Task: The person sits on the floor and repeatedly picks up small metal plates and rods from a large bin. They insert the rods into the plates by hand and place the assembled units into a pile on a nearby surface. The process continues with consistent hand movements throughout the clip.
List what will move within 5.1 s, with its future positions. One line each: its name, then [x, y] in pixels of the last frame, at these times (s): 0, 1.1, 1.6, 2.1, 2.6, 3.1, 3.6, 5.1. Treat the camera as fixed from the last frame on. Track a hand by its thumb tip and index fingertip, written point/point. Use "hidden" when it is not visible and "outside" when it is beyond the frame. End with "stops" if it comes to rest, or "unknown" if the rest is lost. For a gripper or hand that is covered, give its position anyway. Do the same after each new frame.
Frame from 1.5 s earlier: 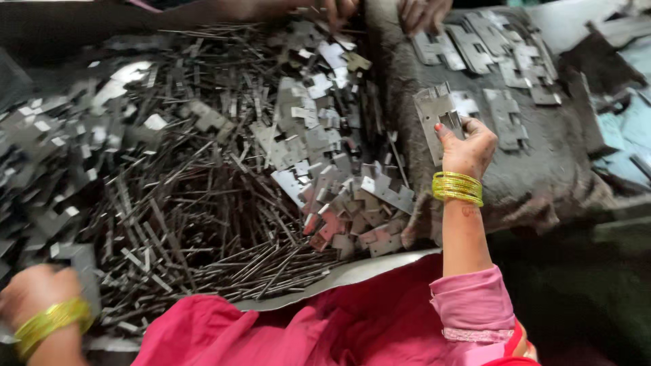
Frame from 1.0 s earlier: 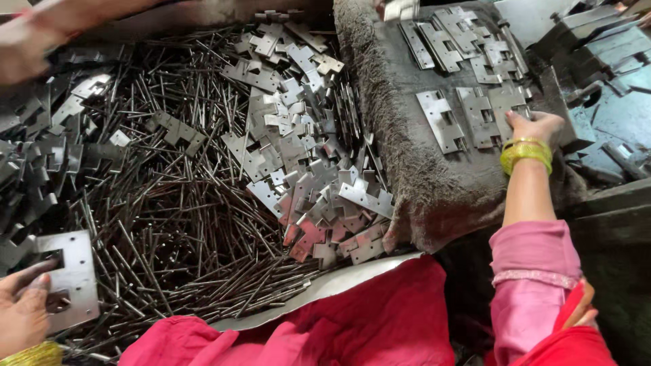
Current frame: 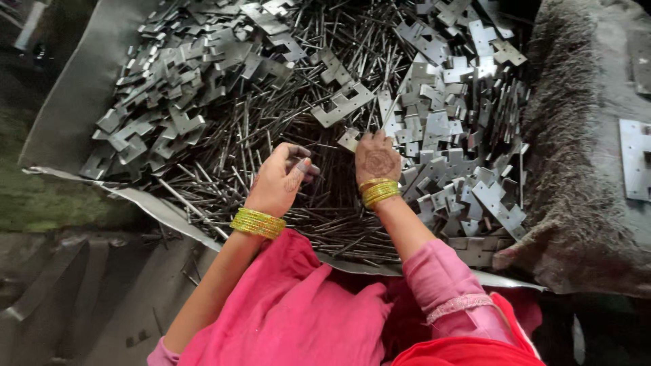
notched steel hinge plate: [352, 140] [450, 231] [427, 227] [412, 223] [415, 220] [517, 201] outside hidden
thin steel rod: hidden [438, 225] [419, 222] [404, 217] [401, 205] hidden hidden hidden
notched steel hinge plate: hidden [377, 169] [380, 168] [393, 194] [406, 207] [525, 192] outside hidden
left hand: [309, 158]/[310, 155] [375, 160]/[382, 151] [359, 184]/[357, 165] [374, 192]/[378, 178] [394, 221]/[393, 210] [428, 257]/[438, 209] [408, 268]/[410, 227] [374, 342]/[370, 319]
right hand: [369, 146]/[371, 145] [442, 217]/[437, 203] [427, 215]/[420, 200] [432, 203]/[411, 197] [412, 205]/[416, 187] [534, 222]/[544, 203] [608, 173]/[647, 159] [482, 239]/[481, 224]

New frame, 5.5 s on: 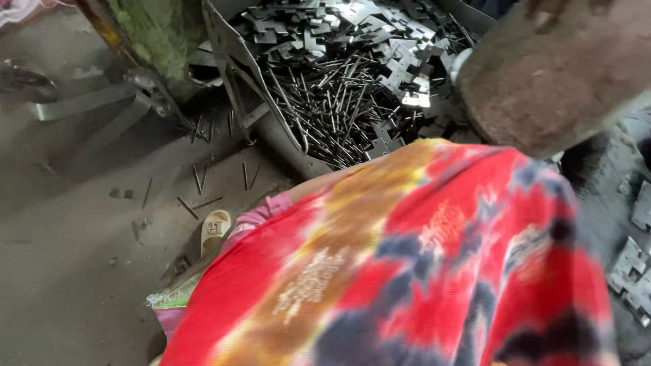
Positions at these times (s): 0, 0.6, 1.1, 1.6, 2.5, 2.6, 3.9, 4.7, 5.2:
U-shaped metal tongs: [288, 117] [288, 117] [288, 117] [247, 102] [332, 26] [308, 17] [352, 47] [293, 7] [367, 65]
left hand: [395, 175]/[393, 169] [354, 146]/[356, 142] [260, 81]/[251, 77] [250, 60]/[241, 46] [357, 52]/[347, 50] [335, 42]/[323, 41] [231, 66]/[193, 23] [232, 78]/[195, 35] [247, 63]/[211, 26]
right hand: [517, 175]/[520, 169] [443, 234]/[444, 225] [418, 227]/[415, 217] [391, 210]/[385, 202] [368, 88]/[375, 54] [353, 76]/[348, 41] [396, 88]/[388, 55] [317, 52]/[320, 26] [404, 110]/[399, 73]

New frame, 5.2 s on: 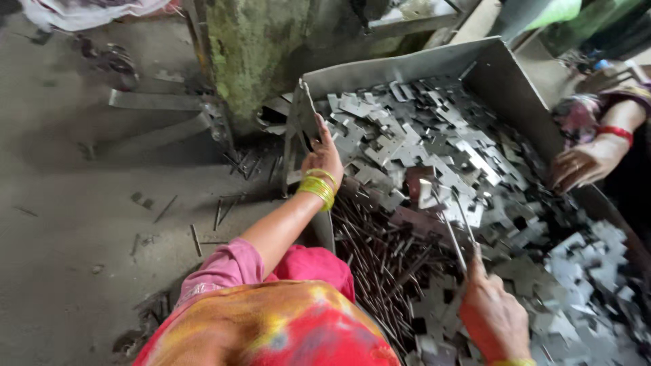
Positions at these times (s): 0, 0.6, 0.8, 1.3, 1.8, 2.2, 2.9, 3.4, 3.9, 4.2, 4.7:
U-shaped metal tongs: [455, 226] [364, 123] [410, 159] [524, 252] [357, 139] [427, 224] [442, 295] [384, 196] [313, 132] [354, 180] [354, 180]
left hand: [328, 157]/[312, 116] [315, 162]/[301, 119] [322, 156]/[305, 121] [326, 144]/[309, 110] [312, 156]/[290, 118] [327, 141]/[304, 114] [317, 146]/[319, 106] [374, 191]/[377, 192] [299, 110]/[309, 117] [308, 113]/[317, 120] [373, 158]/[376, 149]
right hand: [475, 284]/[483, 241] [375, 152]/[381, 146] [413, 197]/[418, 172] [531, 330]/[541, 278] [368, 165]/[375, 152] [430, 267]/[436, 236] [424, 364]/[442, 320] [358, 251]/[407, 213] [375, 327]/[394, 296] outside [428, 358]/[438, 350]

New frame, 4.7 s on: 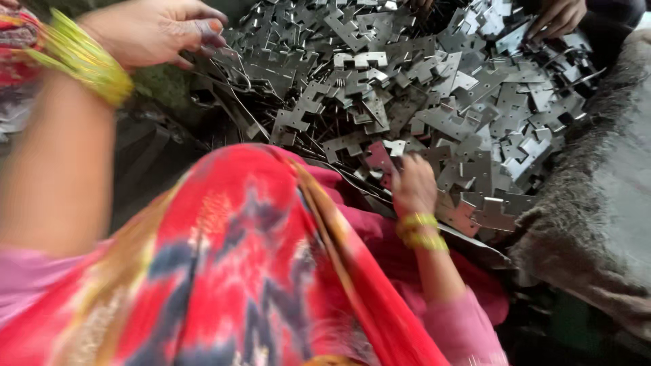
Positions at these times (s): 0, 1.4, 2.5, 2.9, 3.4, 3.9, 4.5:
notched steel hinge plate: hidden [339, 119] [442, 224] [406, 198] [405, 187] [409, 177] [390, 203]
thin steel rod: hidden hidden [441, 214] [400, 192] [406, 177] [412, 163] [386, 199]
notched steel hinge plate: hidden hidden hidden [369, 177] [388, 170] [400, 169] [394, 193]
left hand: [207, 32]/[221, 29] [98, 245]/[108, 217] [336, 100]/[340, 98] [360, 155]/[363, 153] [401, 143]/[414, 135] [394, 170]/[392, 165] [378, 185]/[389, 174]
right hand: [392, 170]/[399, 161] [349, 120]/[352, 119] [447, 203]/[445, 196] [405, 180]/[410, 175] [425, 166]/[409, 155] [411, 168]/[411, 159] [381, 222]/[387, 211]

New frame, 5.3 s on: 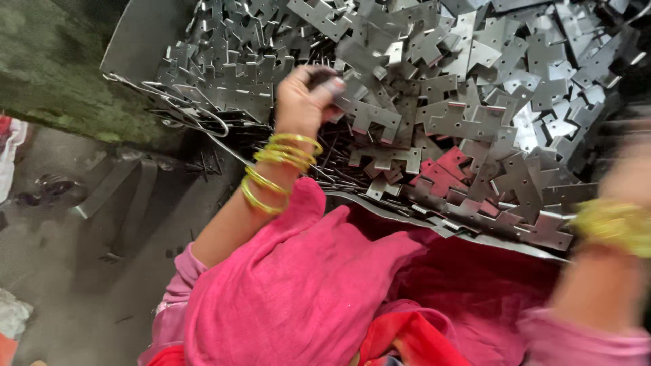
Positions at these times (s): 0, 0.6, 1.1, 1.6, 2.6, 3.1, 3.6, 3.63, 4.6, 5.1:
notched steel hinge plate: hidden [417, 134] [423, 128] [505, 209] [435, 161] [532, 150] hidden hidden hidden hidden
thin steel rod: hidden hidden hidden [490, 206] [422, 148] hidden hidden hidden hidden hidden
notched steel hinge plate: hidden hidden hidden [437, 129] [419, 154] [541, 142] hidden hidden hidden hidden
notched steel hinge plate: hidden hidden hidden hidden hidden hidden [414, 135] [429, 149] hidden hidden
notched steel hinge plate: hidden hidden hidden hidden hidden hidden hidden hidden [350, 164] [531, 209]
left hand: [342, 84]/[339, 77] [355, 101]/[354, 90] [340, 102]/[348, 89] [410, 123]/[412, 109] [414, 159]/[408, 149] [356, 144]/[364, 110] [400, 94]/[406, 78] [416, 101]/[423, 88] [319, 85]/[324, 83] [386, 131]/[382, 131]

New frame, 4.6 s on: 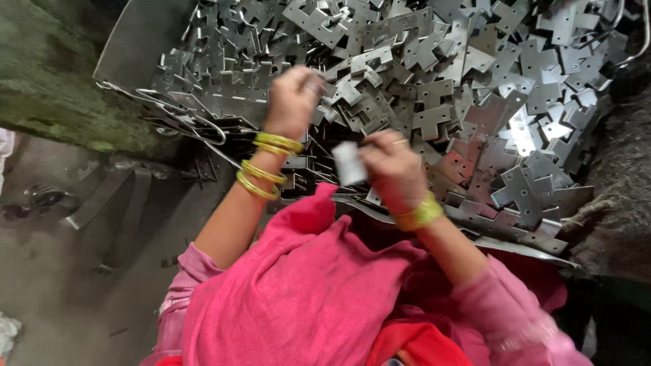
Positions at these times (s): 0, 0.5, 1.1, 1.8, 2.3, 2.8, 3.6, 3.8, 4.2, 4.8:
notched steel hinge plate: [351, 163] [533, 209] [483, 202] [429, 174] [440, 177] hidden hidden hidden hidden hidden
thin steel rod: hidden [526, 198] [473, 198] [414, 162] hidden hidden hidden hidden hidden hidden
notched steel hinge plate: hidden hidden [448, 101] [413, 165] [445, 168] hidden hidden hidden hidden hidden
notched steel hinge plate: hidden hidden hidden hidden hidden hidden [363, 163] [373, 173] [552, 178] [430, 183]
left hand: [320, 81]/[325, 79] [387, 129]/[383, 129] [435, 112]/[442, 96] [403, 183]/[393, 167] [393, 167]/[394, 144] [364, 102]/[368, 99] [337, 61]/[339, 56] [327, 64]/[322, 53] [369, 180]/[371, 168] [410, 139]/[408, 127]
right hand: [373, 161]/[366, 153] [545, 191]/[523, 178] [480, 187]/[474, 172] [422, 158]/[422, 147] [486, 192]/[491, 176] unknown

